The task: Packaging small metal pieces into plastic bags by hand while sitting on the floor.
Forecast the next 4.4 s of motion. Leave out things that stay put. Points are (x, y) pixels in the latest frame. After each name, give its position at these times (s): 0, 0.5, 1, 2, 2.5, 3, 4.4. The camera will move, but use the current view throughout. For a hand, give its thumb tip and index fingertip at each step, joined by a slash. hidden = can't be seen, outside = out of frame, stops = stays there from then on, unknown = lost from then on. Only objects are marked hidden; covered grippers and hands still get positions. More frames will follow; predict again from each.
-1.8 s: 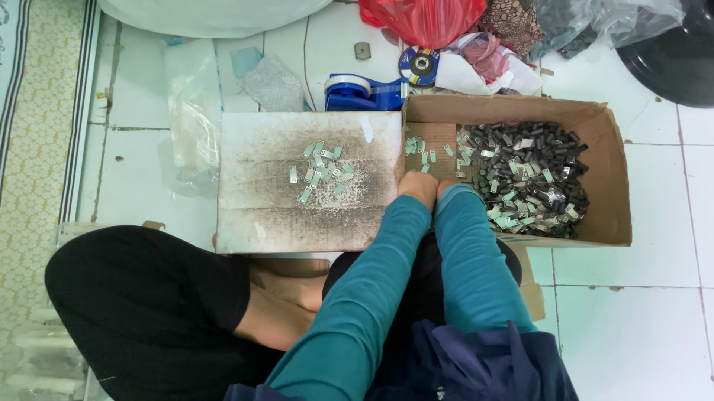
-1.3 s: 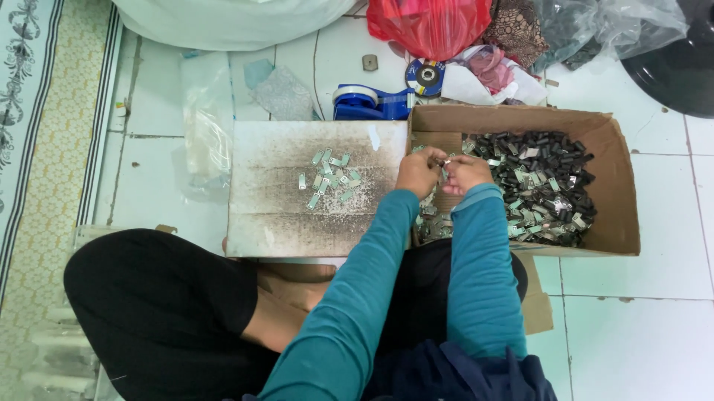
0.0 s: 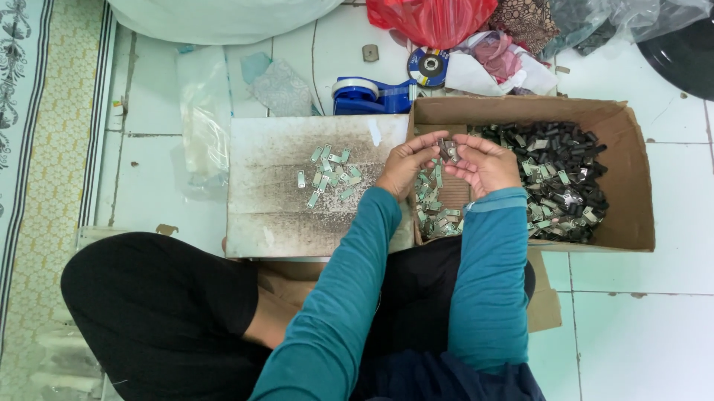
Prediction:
handful of small metal pieces: (447, 148) (448, 151) (445, 159) (361, 191) (322, 195) hidden hidden
left hand: (440, 150)/(441, 131) (436, 149)/(441, 139) (435, 157)/(441, 148) (349, 184)/(355, 174) (294, 200)/(303, 184) (240, 181)/(249, 164) (97, 144)/(89, 125)
right hand: (459, 151)/(457, 137) (461, 144)/(463, 136) (453, 148)/(453, 140) (362, 179)/(361, 168) (362, 173)/(355, 159) (294, 185)/(285, 177) (212, 208)/(219, 207)

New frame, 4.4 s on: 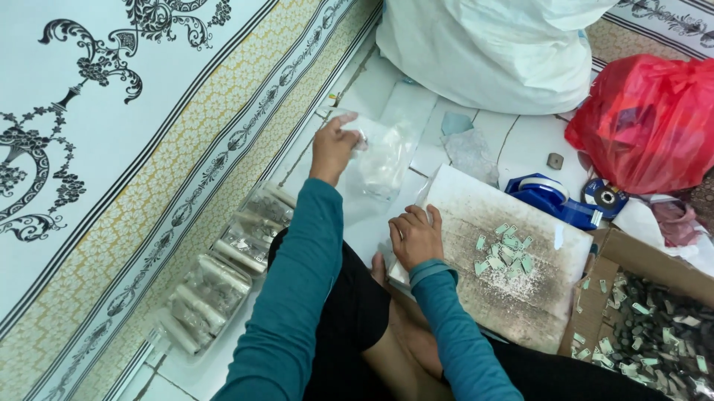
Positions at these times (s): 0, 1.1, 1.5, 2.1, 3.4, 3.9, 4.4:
small clear plastic bag: (357, 131) (386, 190) (464, 262) (458, 278) (468, 252) (485, 252) (543, 242)
left hand: (355, 134)/(354, 117) (368, 177)/(357, 158) (403, 204)/(407, 192) (464, 272)/(463, 257) (457, 243)/(471, 236) (459, 230)/(476, 221) (516, 205)/(562, 177)
right hand: (391, 223)/(392, 223) (441, 218)/(440, 217) (479, 254)/(480, 260) (465, 278)/(466, 278) (489, 242)/(490, 239) (513, 247)/(514, 239) (475, 270)/(478, 262)

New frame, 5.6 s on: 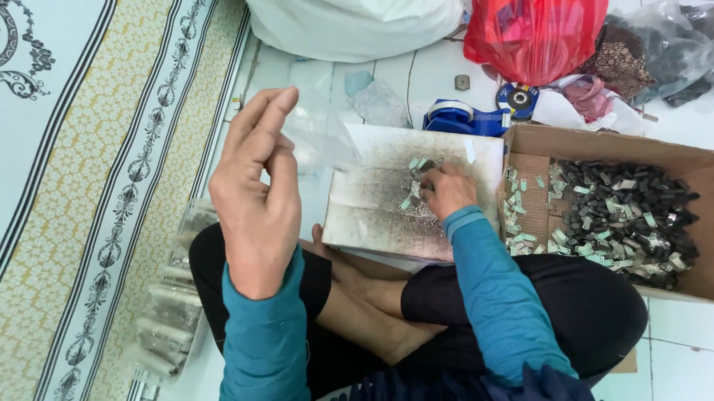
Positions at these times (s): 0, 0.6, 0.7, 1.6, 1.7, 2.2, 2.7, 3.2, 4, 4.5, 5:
small clear plastic bag: (321, 139) (414, 204) (412, 205) (400, 177) (411, 190) (389, 193) (368, 153) (414, 191) (355, 151) (408, 195) (386, 210)
left hand: (274, 147)/(292, 94) (400, 190)/(409, 173) (398, 187)/(407, 169) (380, 173)/(391, 141) (394, 182)/(402, 157) (370, 176)/(379, 148) (337, 162)/(338, 114) (399, 182)/(404, 156) (320, 163)/(323, 111) (395, 195)/(400, 165) (385, 212)/(388, 184)
right hand: (425, 191)/(426, 185) (436, 165)/(433, 154) (423, 172)/(420, 161) (436, 183)/(432, 177) (444, 169)/(443, 159) (430, 178)/(427, 168) (426, 182)/(424, 182) (424, 169)/(419, 158) (424, 183)/(425, 175) (429, 183)/(433, 179) (425, 181)/(430, 179)

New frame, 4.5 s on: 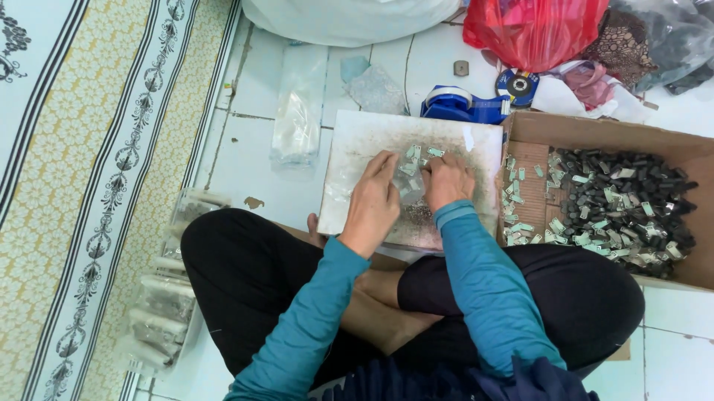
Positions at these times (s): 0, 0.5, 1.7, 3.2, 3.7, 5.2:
small clear plastic bag: (404, 184) (381, 199) (390, 156) (407, 181) (377, 171) (381, 144)
left hand: (391, 184)/(396, 153) (380, 202)/(384, 173) (370, 163)/(374, 117) (393, 178)/(397, 148) (355, 168)/(354, 125) (357, 152)/(354, 97)
right hand: (425, 172)/(430, 168) (421, 170)/(426, 168) (418, 166)/(417, 160) (419, 162)/(426, 153) (438, 168)/(446, 150) (420, 162)/(424, 147)

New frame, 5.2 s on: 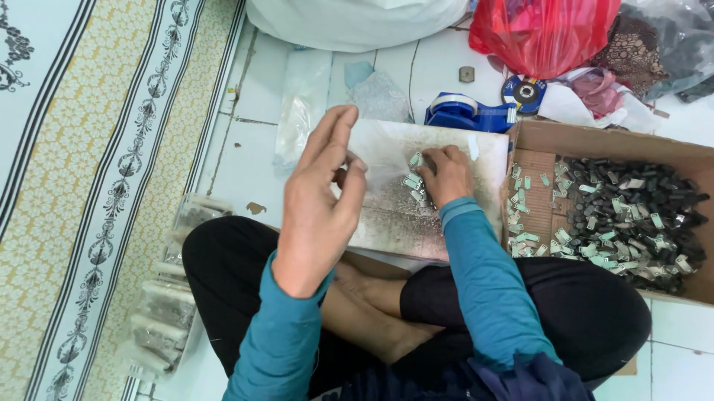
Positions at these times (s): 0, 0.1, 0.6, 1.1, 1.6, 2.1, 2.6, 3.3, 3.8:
small clear plastic bag: (379, 159) (367, 147) (401, 184) (388, 172) (393, 156) (409, 162) (390, 165) (402, 166) (413, 162)
left hand: (355, 167)/(352, 112) (341, 167)/(338, 105) (396, 177)/(397, 140) (367, 176)/(367, 129) (374, 160)/(375, 113) (390, 164)/(391, 121) (369, 171)/(367, 121) (375, 166)/(378, 114) (385, 157)/(388, 109)
right hand: (422, 169)/(426, 154) (424, 169)/(429, 154) (445, 149)/(453, 142) (417, 164)/(414, 157) (416, 168)/(421, 166) (445, 136)/(450, 127) (433, 166)/(433, 156) (435, 174)/(436, 167) (459, 140)/(461, 128)

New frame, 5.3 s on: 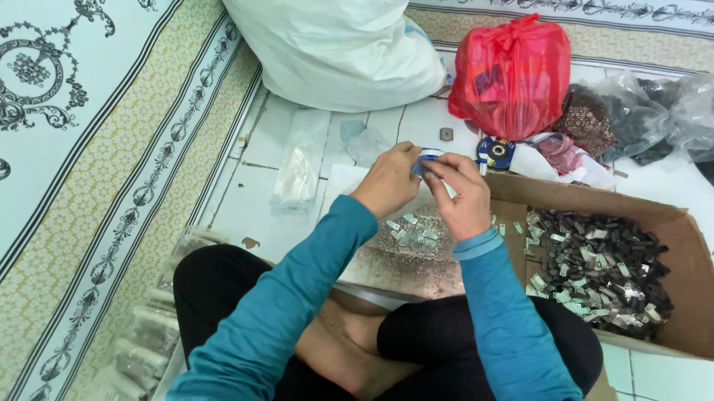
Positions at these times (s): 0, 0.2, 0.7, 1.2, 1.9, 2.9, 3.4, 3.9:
small clear plastic bag: (422, 184) (425, 184) (405, 166) (430, 189) (375, 166) (388, 186) (391, 179) (384, 179)
left hand: (417, 176)/(420, 150) (414, 171)/(417, 142) (383, 138)/(392, 95) (417, 182)/(424, 150) (357, 163)/(357, 123) (368, 173)/(373, 134) (371, 169)/(376, 130) (371, 174)/(370, 135)
right hand: (427, 171)/(424, 162) (435, 178)/(434, 169) (407, 216)/(410, 213) (445, 169)/(448, 161) (391, 220)/(394, 217) (415, 191)/(418, 183) (427, 169)/(427, 162) (433, 239)/(440, 235)

